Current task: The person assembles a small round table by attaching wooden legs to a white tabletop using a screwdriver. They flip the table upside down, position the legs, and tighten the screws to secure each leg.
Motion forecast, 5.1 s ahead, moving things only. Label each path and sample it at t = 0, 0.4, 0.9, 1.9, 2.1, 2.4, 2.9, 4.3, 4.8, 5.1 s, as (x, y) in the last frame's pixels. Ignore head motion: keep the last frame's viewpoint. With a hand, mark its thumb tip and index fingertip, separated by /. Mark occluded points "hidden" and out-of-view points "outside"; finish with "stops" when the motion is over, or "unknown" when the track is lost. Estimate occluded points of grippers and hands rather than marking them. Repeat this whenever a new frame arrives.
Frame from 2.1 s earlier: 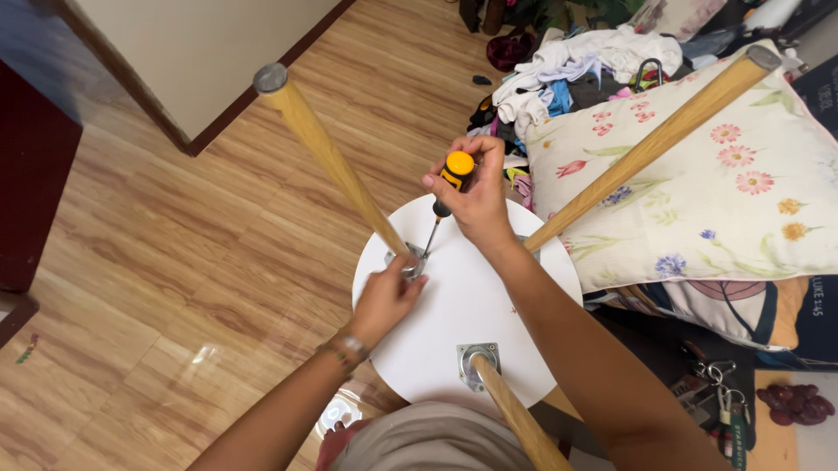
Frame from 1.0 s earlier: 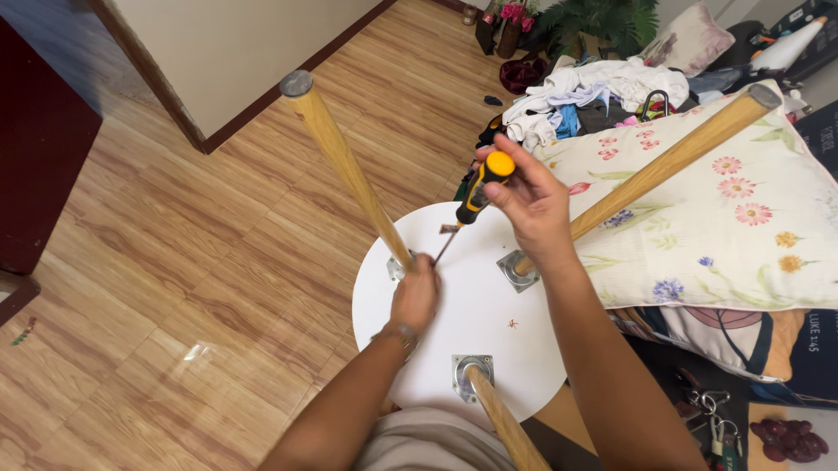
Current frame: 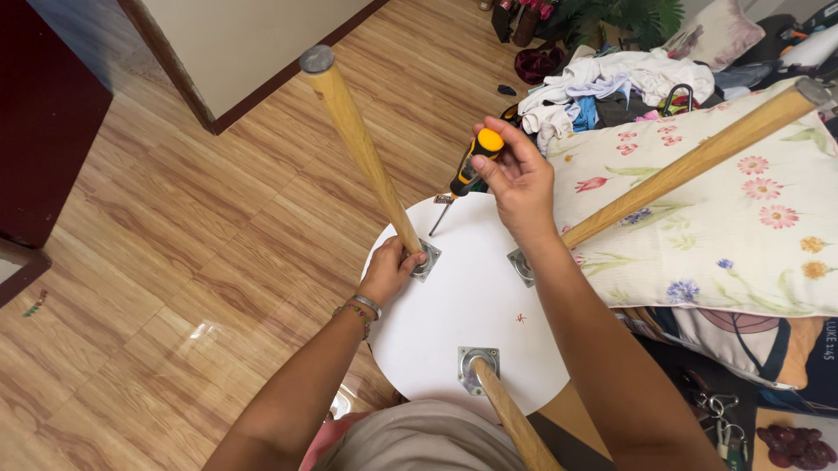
yellow and black screwdriver: (461, 184) (447, 188) (430, 195) (420, 200) (420, 201) (418, 206) (423, 195) (418, 199) (424, 194) (425, 198)
left hand: (426, 254)/(414, 247) (425, 270)/(411, 248) (395, 243)/(411, 230) (409, 237)/(417, 236) (410, 238)/(417, 235) (406, 240)/(418, 237) (412, 236)/(420, 237) (408, 235)/(418, 233) (411, 233)/(415, 233) (410, 231)/(420, 221)
right hand: (476, 163)/(489, 123) (457, 164)/(466, 124) (429, 177)/(434, 135) (411, 184)/(410, 144) (412, 184)/(409, 147) (409, 191)/(404, 154) (419, 178)/(417, 139) (405, 184)/(402, 155) (412, 139)/(415, 147) (409, 118)/(415, 155)

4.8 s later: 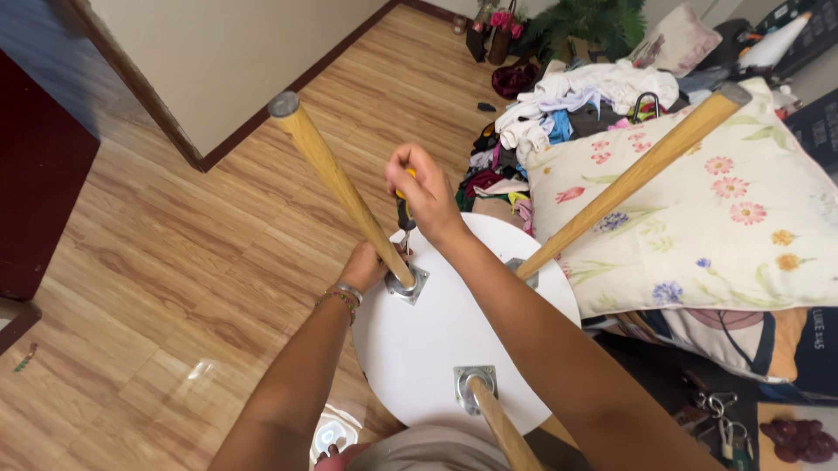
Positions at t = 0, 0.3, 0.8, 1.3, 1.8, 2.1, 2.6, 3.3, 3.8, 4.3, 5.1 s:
right hand: (390, 167)/(393, 174) (385, 147)/(394, 182) (388, 139)/(380, 167) (383, 140)/(381, 177) (383, 143)/(377, 174) (372, 134)/(376, 159) (372, 141)/(376, 156) (372, 156)/(379, 181) (368, 141)/(370, 178) (364, 145)/(365, 186) (400, 184)/(408, 173)

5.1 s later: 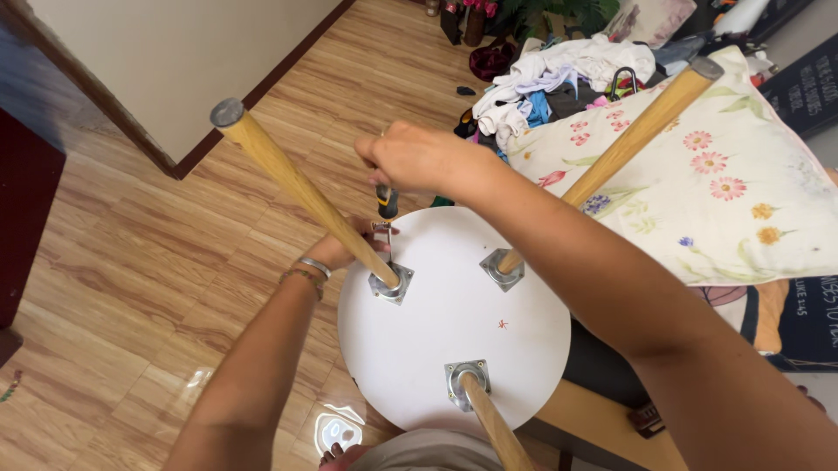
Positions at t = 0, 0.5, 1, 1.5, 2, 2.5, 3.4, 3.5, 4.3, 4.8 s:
yellow and black screwdriver: (388, 207) (383, 213) (386, 209) (395, 209) (392, 208) (391, 207) (384, 209) (383, 207) (379, 168) (388, 169)
left hand: (385, 247)/(372, 246) (386, 227)/(382, 234) (391, 251)/(389, 247) (391, 252)/(396, 247) (392, 258)/(397, 254) (389, 251)/(395, 249) (397, 270)/(388, 263) (397, 267)/(386, 262) (380, 239)/(368, 242) (357, 254)/(359, 248)
right hand: (369, 180)/(377, 167) (362, 199)/(363, 174) (390, 184)/(369, 182) (382, 187)/(385, 175) (377, 183)/(383, 173) (383, 183)/(383, 165) (371, 196)/(358, 165) (380, 187)/(353, 156) (380, 139)/(370, 91) (389, 129)/(402, 83)

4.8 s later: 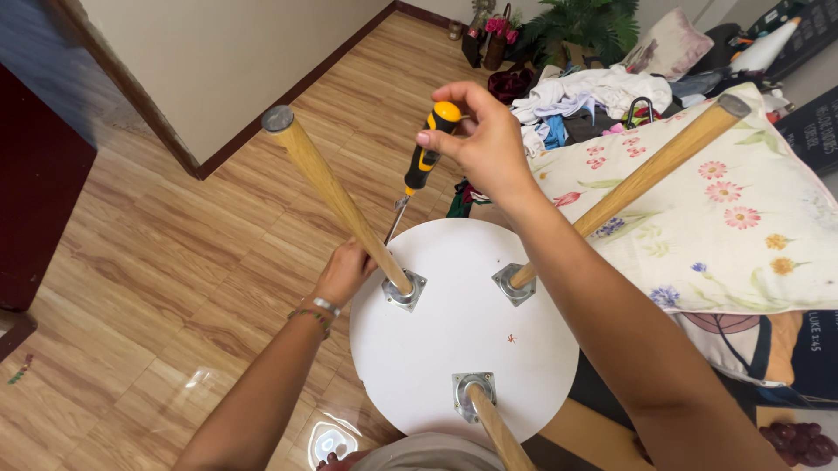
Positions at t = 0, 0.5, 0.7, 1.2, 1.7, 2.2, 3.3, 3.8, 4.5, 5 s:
yellow and black screwdriver: (416, 175) (483, 171) (506, 221) (544, 285) (507, 285) (549, 309) (515, 303) (471, 233) (409, 268) (403, 269)
left hand: (376, 257)/(378, 251) (350, 278)/(361, 285) (403, 280)/(426, 287) (551, 284)/(551, 294) (512, 241)/(508, 268) (555, 267)/(551, 285) (546, 273)/(532, 284) (461, 260)/(452, 223) (387, 291)/(397, 284) (386, 291)/(399, 284)
right hand: (420, 137)/(436, 96) (487, 124)/(501, 80) (504, 177)/(503, 140) (499, 244)/(496, 196) (550, 273)/(549, 255) (576, 312)/(579, 296) (641, 360)/(639, 346) (468, 211)/(489, 168) (402, 257)/(412, 215) (397, 258)/(404, 217)

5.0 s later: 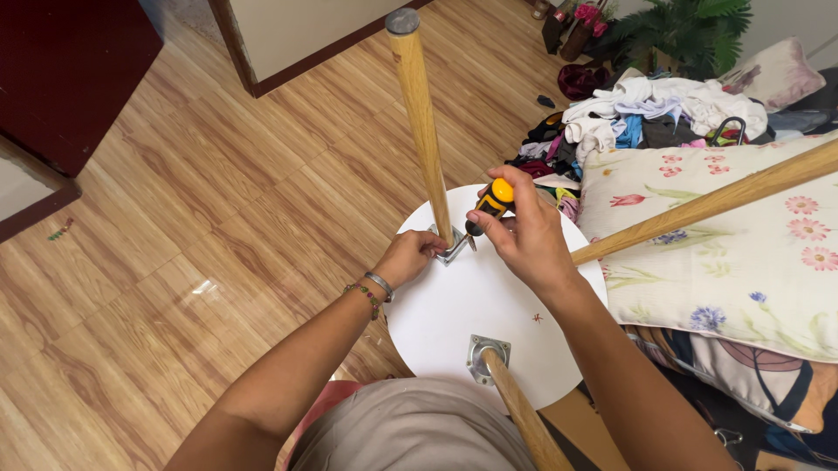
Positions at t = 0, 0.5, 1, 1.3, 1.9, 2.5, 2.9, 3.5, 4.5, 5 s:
left hand: (431, 249)/(445, 245) (427, 247)/(441, 243) (426, 247)/(439, 243) (421, 245)/(434, 244) (451, 253)/(456, 243) (456, 253)/(458, 244) (454, 254)/(456, 244) (452, 258)/(453, 248) (464, 255)/(465, 250) (461, 251)/(464, 245)
right hand: (473, 213)/(493, 173) (476, 211)/(496, 171) (476, 212)/(496, 172) (476, 214)/(496, 173) (475, 210)/(495, 166) (471, 212)/(489, 170) (465, 221)/(482, 177) (467, 241)/(458, 202) (461, 180)/(466, 213) (474, 153)/(474, 155)

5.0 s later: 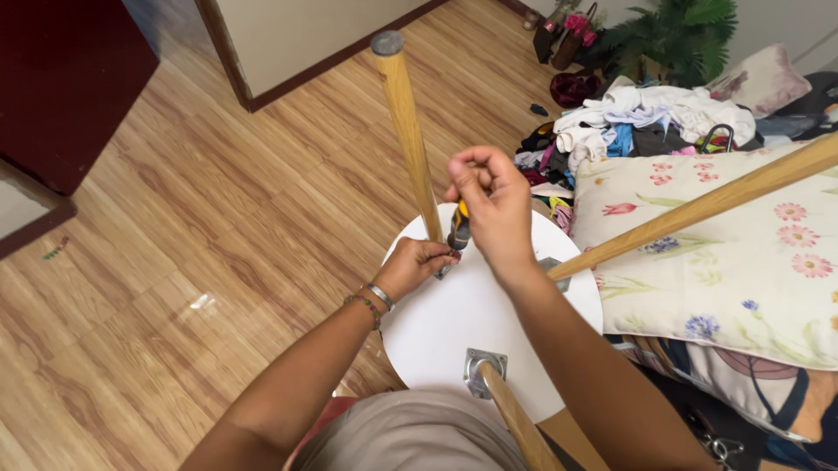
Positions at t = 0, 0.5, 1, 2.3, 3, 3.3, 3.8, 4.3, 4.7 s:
left hand: (451, 260)/(454, 254) (455, 264)/(464, 258) (464, 264)/(472, 241) (477, 255)/(476, 236) (471, 256)/(473, 232) (473, 267)/(474, 248) (480, 270)/(475, 224) (476, 261)/(463, 232) (472, 256)/(468, 232)
right hand: (457, 165)/(457, 167) (439, 201)/(443, 231) (461, 199)/(458, 238) (462, 178)/(458, 216) (472, 173)/(456, 196) (466, 207)/(463, 244) (470, 198)/(452, 239) (472, 186)/(454, 213) (445, 183)/(442, 206)

